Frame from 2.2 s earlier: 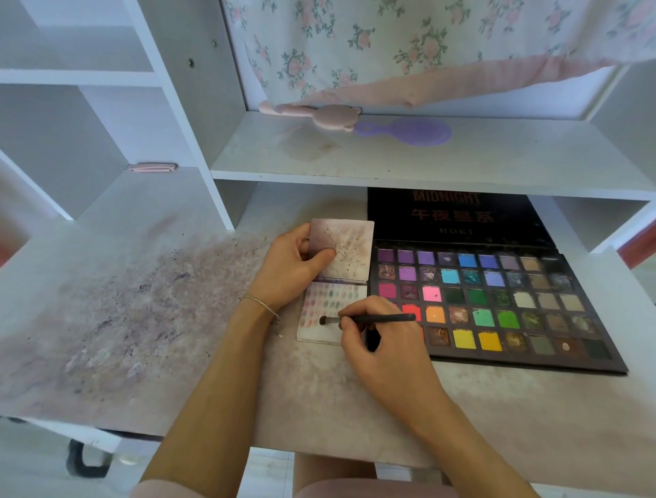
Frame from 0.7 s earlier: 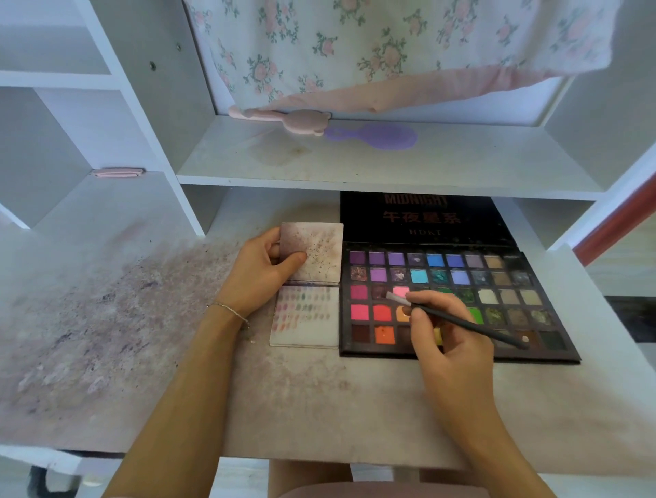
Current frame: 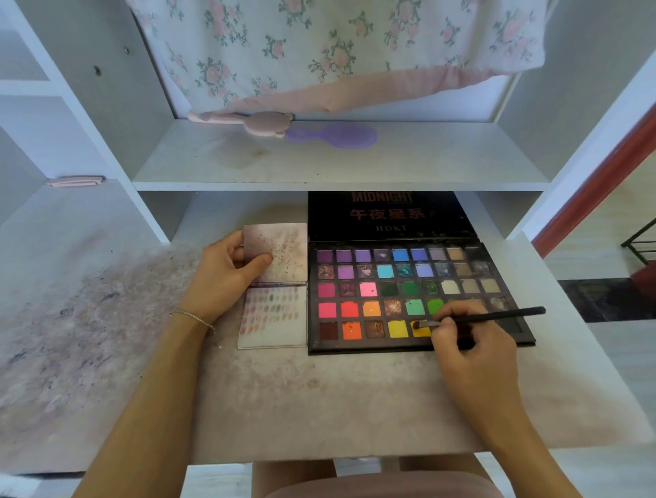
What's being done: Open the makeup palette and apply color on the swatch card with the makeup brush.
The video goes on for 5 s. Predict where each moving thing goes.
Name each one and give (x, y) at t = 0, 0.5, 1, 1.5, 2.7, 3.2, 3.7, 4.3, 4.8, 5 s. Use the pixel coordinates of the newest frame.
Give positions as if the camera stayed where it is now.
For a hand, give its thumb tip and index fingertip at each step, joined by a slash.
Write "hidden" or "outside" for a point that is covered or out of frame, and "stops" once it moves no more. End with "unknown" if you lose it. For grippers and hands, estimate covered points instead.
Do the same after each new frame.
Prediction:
black makeup brush: (479, 317) (481, 317) (415, 308) (316, 318) (311, 322) (310, 321) (357, 312) (504, 314) stops
left hand: (270, 253)/(272, 234) (270, 253)/(271, 235) (273, 252)/(273, 236) (273, 251)/(275, 236) (274, 250)/(274, 234) (273, 251)/(274, 234) (272, 252)/(272, 235) (267, 248)/(256, 230) (247, 253)/(255, 252) (248, 253)/(256, 249)
right hand: (433, 319)/(430, 320) (433, 320)/(433, 322) (375, 313)/(375, 314) (283, 319)/(281, 318) (281, 324)/(279, 322) (281, 323)/(279, 320) (322, 303)/(310, 297) (450, 306)/(447, 306) (462, 315)/(464, 319) (460, 316)/(463, 321)

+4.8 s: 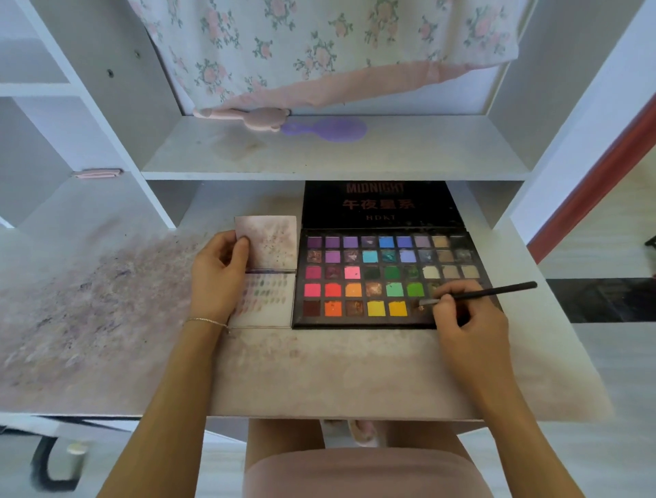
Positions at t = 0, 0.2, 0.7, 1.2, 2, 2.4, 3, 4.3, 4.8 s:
black makeup brush: (477, 294) (473, 295) (480, 295) (322, 299) (301, 306) (301, 307) (301, 307) (500, 297) (492, 297)
right hand: (436, 296)/(432, 298) (434, 298)/(432, 300) (434, 291)/(433, 293) (294, 300)/(289, 300) (277, 308)/(274, 306) (277, 309)/(274, 305) (277, 309)/(272, 307) (465, 296)/(461, 295) (454, 298)/(451, 298)

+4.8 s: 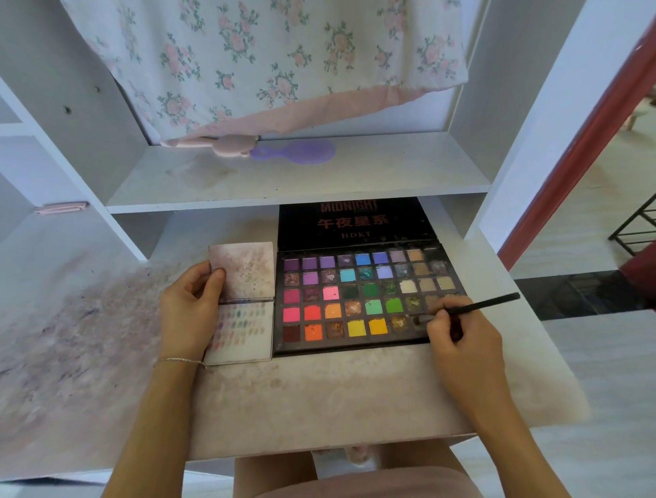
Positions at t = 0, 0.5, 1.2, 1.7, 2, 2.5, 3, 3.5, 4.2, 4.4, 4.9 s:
black makeup brush: (466, 308) (416, 308) (290, 331) (286, 336) (286, 336) (286, 337) (288, 336) (398, 319) (493, 308) stops
right hand: (431, 311)/(427, 313) (378, 313)/(372, 316) (264, 332)/(259, 332) (261, 336)/(257, 335) (260, 335)/(256, 334) (262, 337)/(256, 337) (262, 337)/(255, 337) (359, 309)/(350, 304) (457, 308)/(450, 308) (452, 310)/(445, 310) (452, 310)/(446, 309)

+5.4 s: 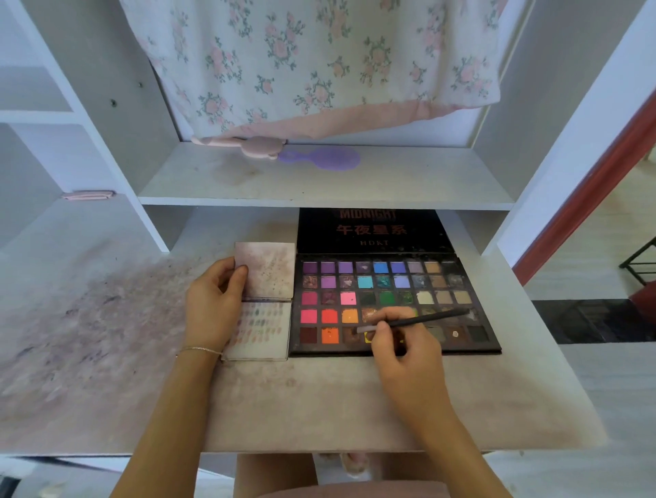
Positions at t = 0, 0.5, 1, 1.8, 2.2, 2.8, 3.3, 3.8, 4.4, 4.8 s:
black makeup brush: (411, 321) (324, 318) (310, 327) (308, 328) (308, 329) (426, 325) (548, 350) (539, 351) (510, 346) (397, 329)
right hand: (370, 324)/(364, 322) (296, 320)/(293, 320) (282, 331)/(279, 330) (282, 332)/(278, 332) (282, 332)/(276, 332) (393, 317)/(382, 307) (504, 329)/(504, 321) (495, 337)/(502, 340) (466, 332)/(467, 327) (365, 322)/(355, 317)

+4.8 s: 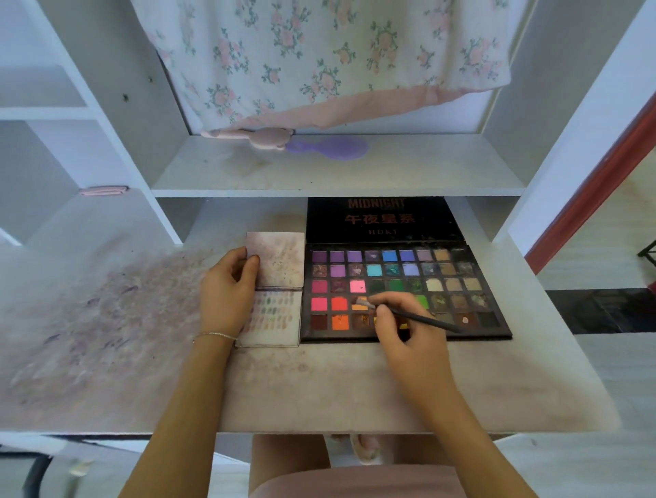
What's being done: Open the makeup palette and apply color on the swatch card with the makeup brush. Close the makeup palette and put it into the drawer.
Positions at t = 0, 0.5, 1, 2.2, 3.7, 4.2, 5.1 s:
black makeup brush: (406, 314) (334, 311) (330, 313) (375, 292) (253, 268) stops
small swatch card booklet: (273, 289) (274, 290) (276, 290) (274, 290) (204, 264) (202, 248) (202, 248)
black eyeshadow palette: (398, 290) (398, 290) (398, 290) (398, 290) (403, 292) (407, 352) (376, 422)
left hand: (253, 255)/(258, 248) (252, 255)/(259, 250) (252, 255)/(259, 247) (244, 249)/(256, 266) (177, 258)/(189, 241) (282, 289)/(287, 269) (292, 311)/(290, 281)
right hand: (374, 308)/(364, 303) (308, 312)/(305, 315) (308, 316)/(302, 316) (349, 286)/(341, 287) (319, 246)/(325, 223) (341, 309)/(340, 280) (442, 256)/(456, 247)

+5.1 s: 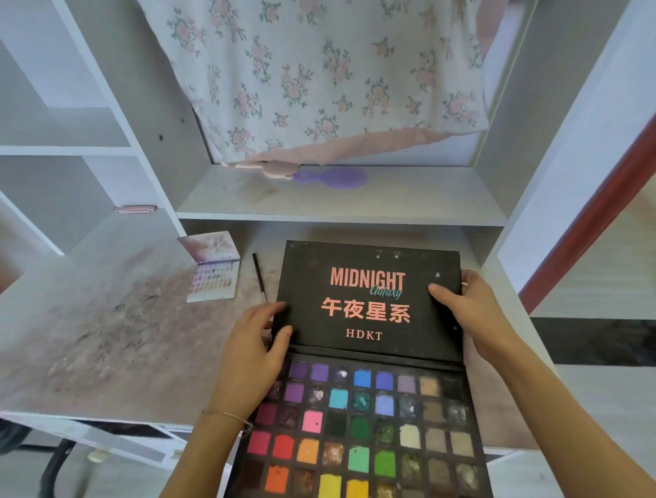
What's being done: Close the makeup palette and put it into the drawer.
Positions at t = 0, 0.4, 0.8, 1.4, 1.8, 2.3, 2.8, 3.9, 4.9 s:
black eyeshadow palette: (361, 431) (357, 363) (357, 351) (351, 333) stops
white desk drawer: (328, 440) (328, 440) (328, 440) (328, 440) (328, 440) (326, 436) outside outside outside
left hand: (289, 323)/(289, 296) (303, 259)/(270, 215) (255, 299)/(258, 285) (277, 369)/(271, 343) (298, 447)/(297, 452) (332, 428)/(327, 449) outside outside (299, 344)/(269, 316)
right hand: (429, 279)/(443, 271) (424, 245)/(444, 230) (436, 297)/(434, 293) (402, 374)/(393, 331) (404, 366)/(400, 328) (405, 365)/(401, 327) (407, 367)/(405, 330) (408, 368)/(405, 330) (408, 314)/(417, 296)

